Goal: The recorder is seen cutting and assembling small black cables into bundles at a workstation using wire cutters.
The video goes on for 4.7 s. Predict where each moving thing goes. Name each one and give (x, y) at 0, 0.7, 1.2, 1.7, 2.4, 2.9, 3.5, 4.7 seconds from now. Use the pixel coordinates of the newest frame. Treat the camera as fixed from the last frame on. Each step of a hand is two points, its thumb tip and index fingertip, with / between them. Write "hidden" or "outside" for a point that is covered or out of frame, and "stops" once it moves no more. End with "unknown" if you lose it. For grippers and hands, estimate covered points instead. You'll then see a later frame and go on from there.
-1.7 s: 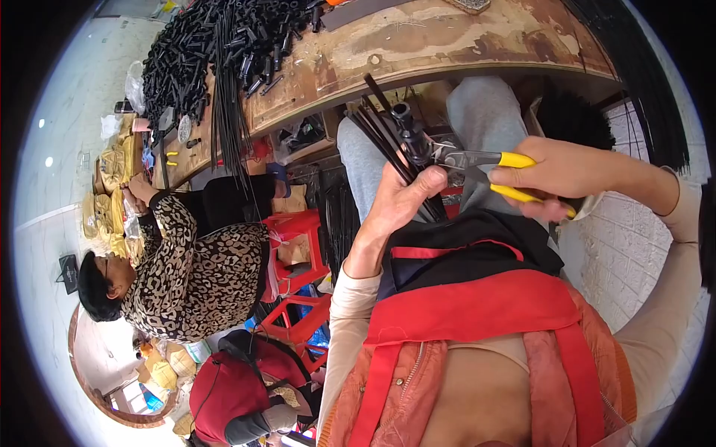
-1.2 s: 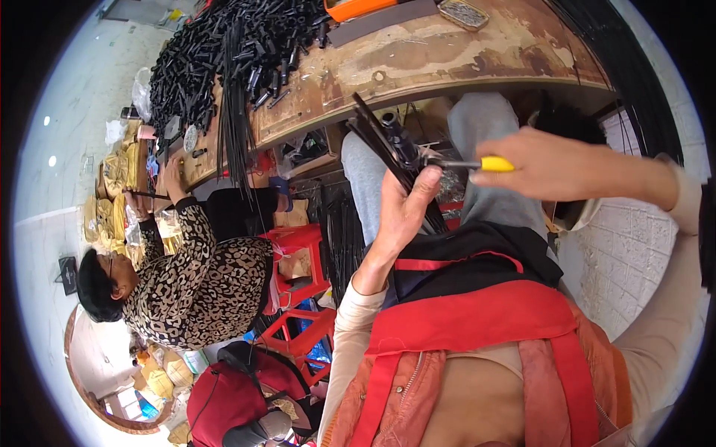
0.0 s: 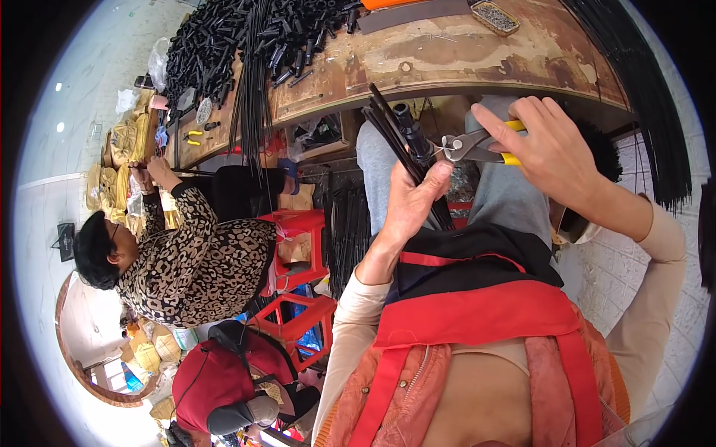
yellow-handled wire cutters: (490, 144) (498, 166) (504, 177) (505, 180) (490, 181) (502, 180) (491, 30) (505, 106)
black rib bundle with plastic runner: (414, 159) (418, 163) (418, 160) (418, 159) (425, 169) (435, 169) (427, 131) (417, 172)
left hand: (447, 163)/(436, 163) (463, 178)/(449, 140) (450, 167)/(456, 144) (454, 171)/(460, 141) (454, 175)/(453, 163) (456, 170)/(455, 147) (443, 122)/(450, 116) (405, 167)/(446, 136)
right hand: (507, 145)/(481, 108) (521, 175)/(503, 133) (521, 197)/(509, 173) (521, 205)/(512, 197) (494, 193)/(491, 187) (500, 192)/(509, 187) (508, 32)/(498, 23) (468, 145)/(468, 137)

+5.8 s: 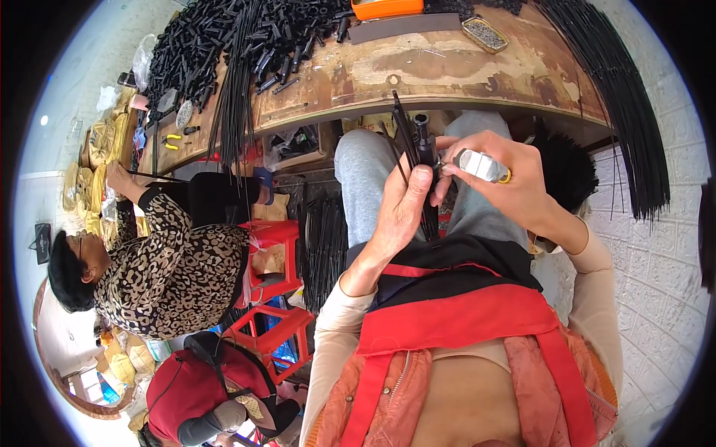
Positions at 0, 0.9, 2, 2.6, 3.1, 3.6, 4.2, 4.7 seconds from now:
yellow-handled wire cutters: (484, 168) (480, 140) (476, 179) (504, 97) (538, 71) stops
black rib bundle with plastic runner: (417, 168) (409, 165) (397, 163) (341, 147) (409, 142) (514, 162) (450, 188) (447, 189)
left hand: (422, 165)/(451, 147) (408, 162)/(442, 136) (392, 156)/(435, 148) (296, 112)/(320, 98) (237, 148)/(262, 131) (425, 181)/(446, 200) (446, 158)/(440, 143) (458, 162)/(440, 157)
right hand: (457, 169)/(459, 156) (444, 168)/(442, 141) (478, 193)/(478, 193) (492, 108)/(505, 86) (487, 194)/(468, 151) (546, 183)/(562, 149) (450, 163)/(456, 148) (458, 166)/(471, 149)

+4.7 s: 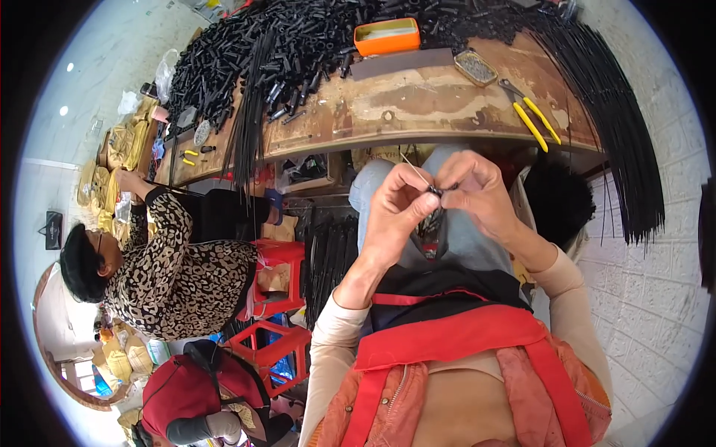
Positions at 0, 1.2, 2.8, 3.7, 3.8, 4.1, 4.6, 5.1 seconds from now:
black rib bundle with plastic runner: (430, 223) (436, 182) (455, 207) (469, 215) (470, 216) (466, 221) (429, 207) (425, 203)
small black plastic cap: hidden hidden (478, 151) (500, 167) (501, 168) (497, 174) (416, 146) (407, 129)
left hand: (440, 200)/(425, 194) (434, 164)/(433, 157) (470, 182)/(477, 161) (481, 180)/(485, 170) (481, 180)/(485, 170) (476, 183)/(482, 175) (440, 174)/(408, 136) (421, 150)/(409, 125)
right hand: (441, 203)/(454, 187) (480, 48)/(476, 40) (493, 155)/(486, 149) (510, 184)/(514, 165) (511, 185)/(514, 166) (503, 188)/(506, 173) (440, 198)/(440, 187) (423, 195)/(427, 196)

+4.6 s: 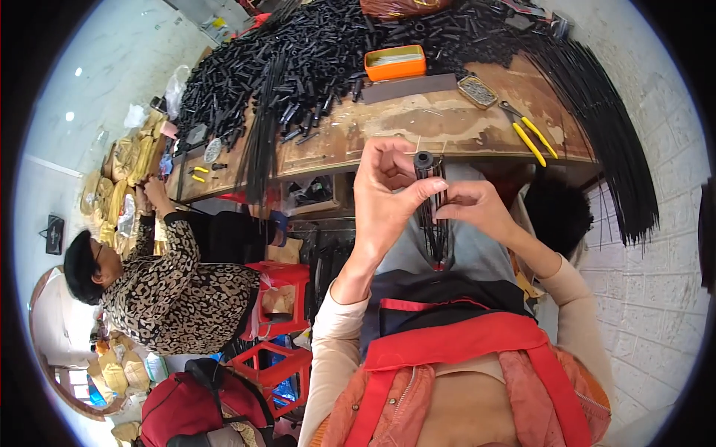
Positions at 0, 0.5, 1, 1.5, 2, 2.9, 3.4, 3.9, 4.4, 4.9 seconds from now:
yellow-handled wire cutters: (526, 130) (526, 130) (526, 130) (526, 130) (531, 122) (480, 220) (499, 236) (502, 246) (496, 248) (489, 227)
black rib bundle with plastic runner: (435, 218) (430, 215) (427, 221) (410, 195) (420, 202) (429, 243) (439, 247) (441, 251) (442, 249) (436, 243)
small black plastic cap: (423, 160) (413, 145) (412, 150) (381, 152) (406, 160) (418, 215) (427, 214) (430, 218) (433, 217) (427, 210)
left hand: (445, 185)/(415, 151) (426, 164)/(414, 141) (426, 163)/(424, 141) (405, 156)/(404, 139) (427, 166)/(422, 155) (445, 232)/(448, 200) (453, 231)/(460, 201) (449, 232)/(462, 205) (449, 234)/(462, 210) (449, 225)/(443, 212)
right hand: (444, 210)/(443, 200) (427, 209)/(431, 210) (420, 212)/(425, 210) (468, 163)/(475, 157) (531, 127)/(533, 122) (492, 247)/(479, 217) (509, 264)/(492, 237) (511, 284)/(501, 258) (504, 279)/(493, 256) (486, 242)/(486, 227)

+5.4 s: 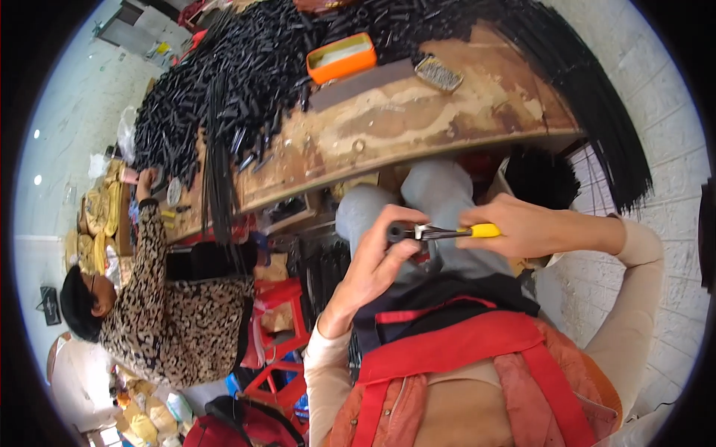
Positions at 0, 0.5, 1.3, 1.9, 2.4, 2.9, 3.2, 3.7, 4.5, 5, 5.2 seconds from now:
yellow-handled wire cutters: (461, 231) (412, 80) (435, 80) (467, 97) (399, 157) (395, 165) (396, 164) (431, 190) (441, 208) (441, 170) (472, 100)
black rib bundle with plastic runner: (415, 250) (381, 180) (389, 217) (403, 209) (382, 231) (381, 236) (384, 233) (388, 218) (394, 229) (371, 211) (222, 223)
small black plastic cap: (396, 231) (362, 159) (381, 173) (393, 166) (365, 189) (368, 191) (371, 187) (381, 174) (388, 197) (356, 182) (72, 188)
left hand: (413, 234)/(413, 212) (369, 159)/(383, 149) (377, 174)/(395, 153) (392, 166)/(404, 147) (351, 189)/(380, 161) (356, 194)/(383, 162) (360, 189)/(382, 158) (368, 173)/(398, 176) (378, 198)/(408, 204) (329, 172)/(360, 168) (76, 179)/(90, 150)
right hand: (470, 238)/(479, 230) (433, 80)/(426, 73) (423, 104)/(421, 105) (443, 127)/(442, 122) (387, 191)/(388, 188) (388, 191)/(391, 191) (387, 188)/(387, 184) (440, 203)/(450, 206) (446, 221)/(458, 234) (441, 184)/(444, 178) (471, 117)/(481, 110)

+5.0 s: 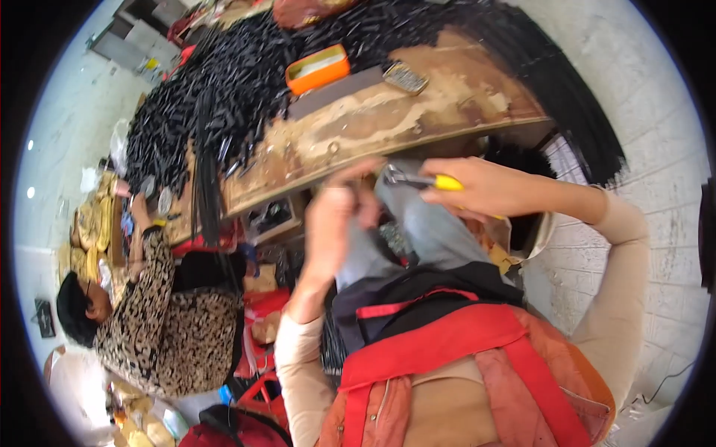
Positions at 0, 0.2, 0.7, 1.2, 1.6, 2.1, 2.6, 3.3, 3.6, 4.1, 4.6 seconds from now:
yellow-handled wire cutters: (433, 181) (463, 107) (483, 112) stops
black rib bundle with plastic runner: (364, 223) (216, 238) (307, 285) (315, 306) (326, 326) hidden hidden hidden hidden hidden hidden
small black plastic cap: (348, 196) (65, 205) hidden hidden hidden hidden hidden hidden hidden hidden hidden
bunch of loose thin black ribs: hidden hidden hidden hidden hidden hidden (454, 7) (273, 143) (267, 137) (302, 140) (332, 146)
left hand: (320, 186)/(352, 180) (69, 196)/(82, 165) (274, 226)/(293, 227) (313, 270)/(313, 265) (310, 276)/(314, 282) (344, 277)/(341, 270) (363, 183)/(367, 159) (302, 152)/(321, 160) (290, 145)/(308, 153) (310, 158)/(335, 164) (336, 178)/(364, 167)
right hand: (433, 194)/(436, 187) (462, 123)/(472, 116) (510, 85)/(515, 82) (543, 90)/(555, 84) (560, 71)/(564, 65) (571, 28)/(565, 29) outside (307, 42)/(325, 97) outside outside/(332, 22) (287, 45)/(296, 59)

